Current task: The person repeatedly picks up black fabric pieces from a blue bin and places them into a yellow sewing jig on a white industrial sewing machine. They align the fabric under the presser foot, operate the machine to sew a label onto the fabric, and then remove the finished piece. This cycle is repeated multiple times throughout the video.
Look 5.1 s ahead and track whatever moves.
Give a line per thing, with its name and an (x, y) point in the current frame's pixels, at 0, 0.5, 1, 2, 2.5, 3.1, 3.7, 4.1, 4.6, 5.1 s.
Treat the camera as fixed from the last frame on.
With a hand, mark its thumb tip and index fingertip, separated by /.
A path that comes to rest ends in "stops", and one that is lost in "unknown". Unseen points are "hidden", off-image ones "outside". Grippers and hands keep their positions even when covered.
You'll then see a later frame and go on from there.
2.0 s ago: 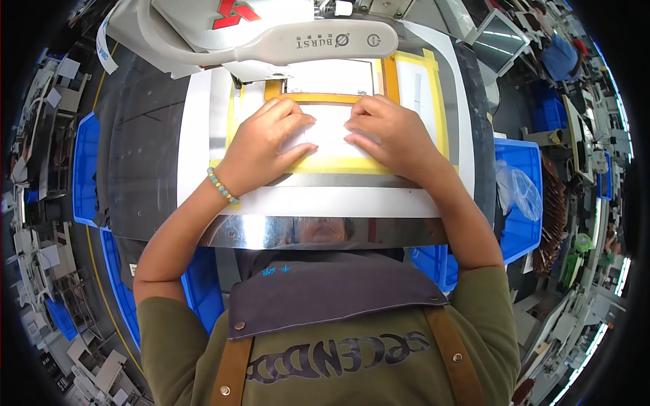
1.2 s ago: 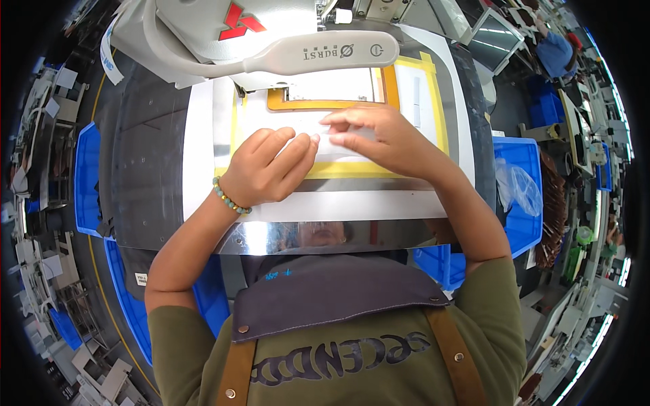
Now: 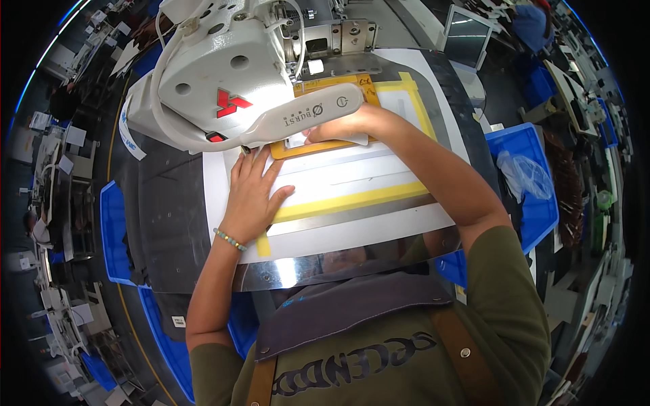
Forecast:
black fabric panel: hidden hidden hidden (139, 203) (132, 200) (142, 211) (169, 231) (179, 241) (206, 237) (197, 230)
black fabric panel: hidden hidden hidden hidden hidden hidden (118, 211) (148, 190) (164, 181) (157, 187)
left hand: (291, 188)/(279, 158) (293, 187)/(278, 159) (295, 187)/(278, 158) (156, 212)/(138, 188) (148, 205)/(138, 197) (123, 194)/(123, 193) (209, 211)/(210, 214) (217, 216)/(219, 216) (174, 180)/(167, 168) (210, 278)/(199, 273)
right hand: (310, 148)/(310, 133) (368, 124)/(355, 116) (365, 124)/(361, 128) (418, 105)/(409, 107) (420, 107)/(410, 109) (409, 124)/(397, 125) (320, 202)/(311, 206) (256, 198)/(233, 191) (260, 222)/(257, 223) (265, 222)/(257, 221)

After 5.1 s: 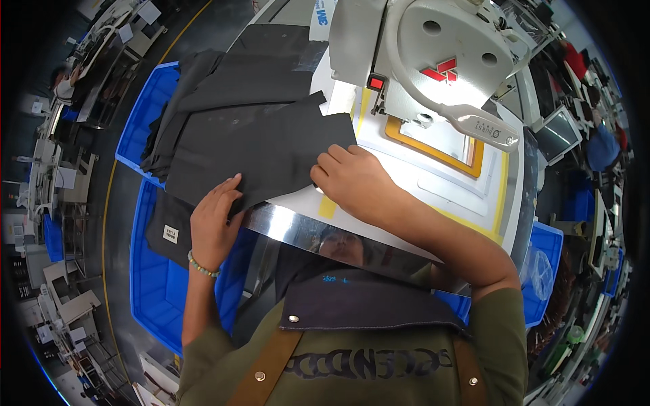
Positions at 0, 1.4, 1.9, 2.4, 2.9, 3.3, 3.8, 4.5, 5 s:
black fabric panel: (259, 152) (419, 132) (426, 137) stops
left hand: (241, 207)/(235, 196) (348, 141)/(356, 134) (340, 145)/(350, 138) (347, 156)/(356, 130) (331, 149)/(346, 128) (326, 141)/(341, 122) (331, 151)/(347, 129) (354, 110)/(353, 102) (344, 103)/(352, 96)
right hand: (334, 183)/(329, 178) (481, 197)/(479, 189) (479, 205)/(476, 191) (480, 208)/(481, 191) (471, 208)/(473, 191) (529, 255)/(531, 256) (498, 294)/(498, 293) (429, 119)/(426, 113) (413, 145)/(391, 135)

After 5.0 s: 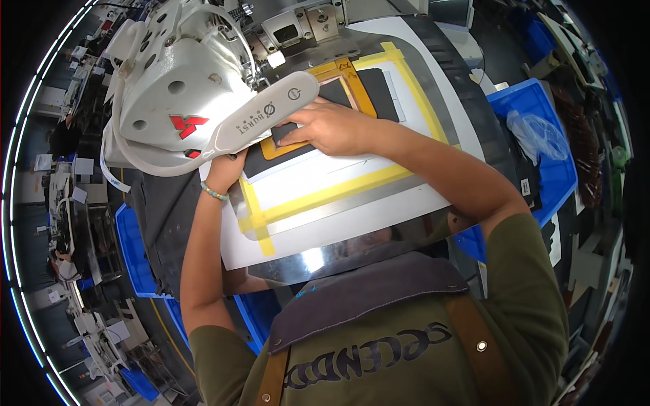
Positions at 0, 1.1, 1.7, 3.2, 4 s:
left hand: (244, 143)/(246, 131) (250, 143)/(250, 124) (240, 143)/(240, 126) (332, 183)/(339, 148) (339, 178)/(338, 144)
right hand: (307, 135)/(283, 144) (301, 130)/(286, 137) (296, 119)/(279, 122) (367, 142)/(351, 125) (366, 138)/(348, 126)

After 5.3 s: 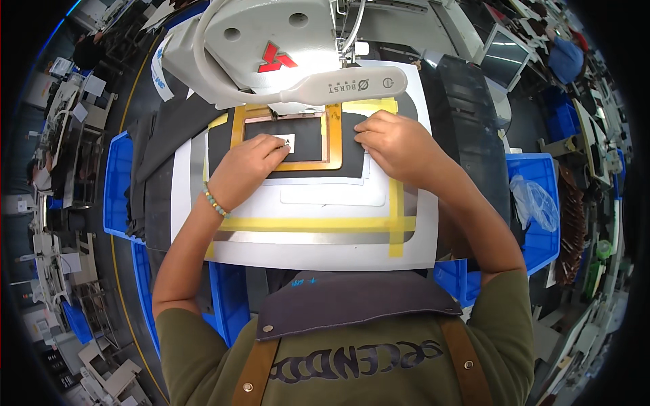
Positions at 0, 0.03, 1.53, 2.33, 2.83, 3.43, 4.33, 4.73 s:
black fabric panel: (286, 140) (286, 140) (286, 140) (286, 140) (286, 140) (286, 140) (286, 140) (284, 119)
small white printed label: (284, 143) (286, 143) hidden (264, 143) hidden hidden (244, 120) (244, 120)
left hand: (274, 162)/(284, 149) (275, 162)/(284, 150) (286, 154)/(297, 134) (270, 161)/(284, 146) (266, 148)/(281, 133) (230, 119)/(241, 113) (268, 188)/(291, 192) (329, 181)/(357, 191)
right hand: (368, 149)/(361, 144) (364, 151)/(357, 146) (321, 135)/(312, 120) (305, 168)/(298, 158) (310, 150)/(299, 139) (333, 95)/(332, 83) (329, 129)/(326, 129) (385, 129)/(380, 130)

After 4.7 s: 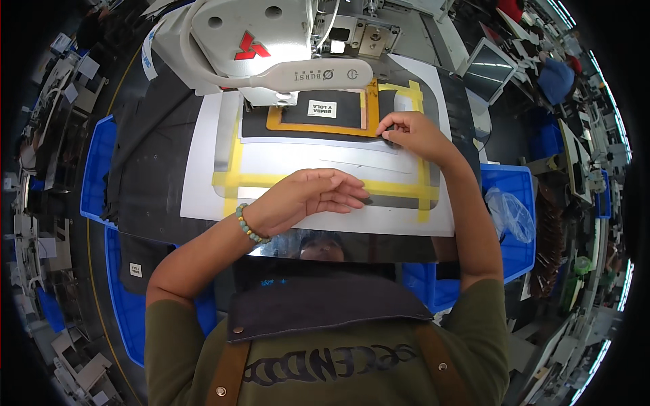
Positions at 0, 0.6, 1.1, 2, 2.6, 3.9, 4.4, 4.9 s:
black fabric panel: (313, 112) (313, 172) (131, 265) (141, 264) stops
small white printed label: (322, 109) (306, 162) (119, 270) (133, 275) stops
thin white backing sheet: hidden hidden hidden (338, 159) (338, 159) (349, 149) (361, 146) (402, 89)
left hand: (337, 173)/(359, 186) (277, 173)/(282, 149) (131, 282)/(122, 274) (258, 170)/(267, 153) (315, 164)/(320, 143) (339, 158)/(339, 140) (336, 155)/(336, 142) (305, 161)/(304, 147)
right hand: (384, 137)/(379, 137) (369, 187)/(361, 186) (376, 155)/(377, 145) (361, 151)/(366, 149) (359, 159)/(360, 153) (351, 150)/(352, 155) (361, 148)/(360, 141) (400, 87)/(399, 86)

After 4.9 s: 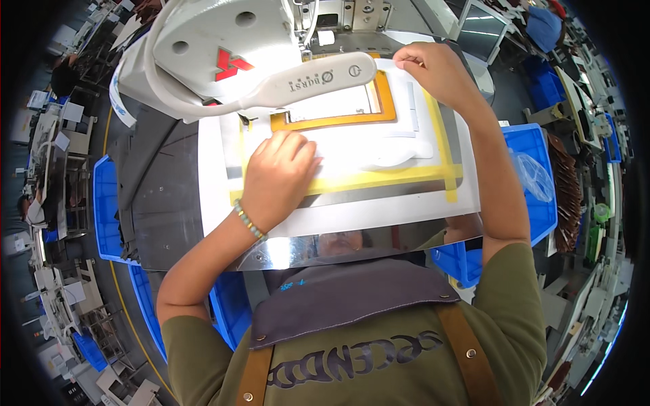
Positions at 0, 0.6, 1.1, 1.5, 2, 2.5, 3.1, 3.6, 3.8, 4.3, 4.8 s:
thin white backing sheet: (398, 69) (305, 116) (327, 110) (326, 110) (344, 102) stops
black fabric panel: (145, 152) (145, 152) (145, 152) (145, 152) (145, 152) (142, 155) (169, 198) (179, 188) (177, 195) (184, 184) (233, 143)
left hand: (313, 163)/(309, 149) (288, 166)/(279, 135) (287, 162)/(277, 135) (287, 163)/(278, 135) (214, 137)/(204, 118) (143, 138)/(135, 138) (139, 176)/(141, 167) (213, 212)/(204, 193) (216, 211)/(213, 196) (182, 246)/(178, 241) (206, 191)/(205, 179)
right hand: (395, 66)/(393, 64) (308, 120)/(309, 107) (363, 107)/(366, 96) (373, 109)/(367, 110) (403, 93)/(397, 95) (411, 107)/(403, 109) (377, 130)/(366, 129) (303, 174)/(293, 167) (258, 167)/(249, 163) (258, 161)/(256, 160) (348, 140)/(348, 139)

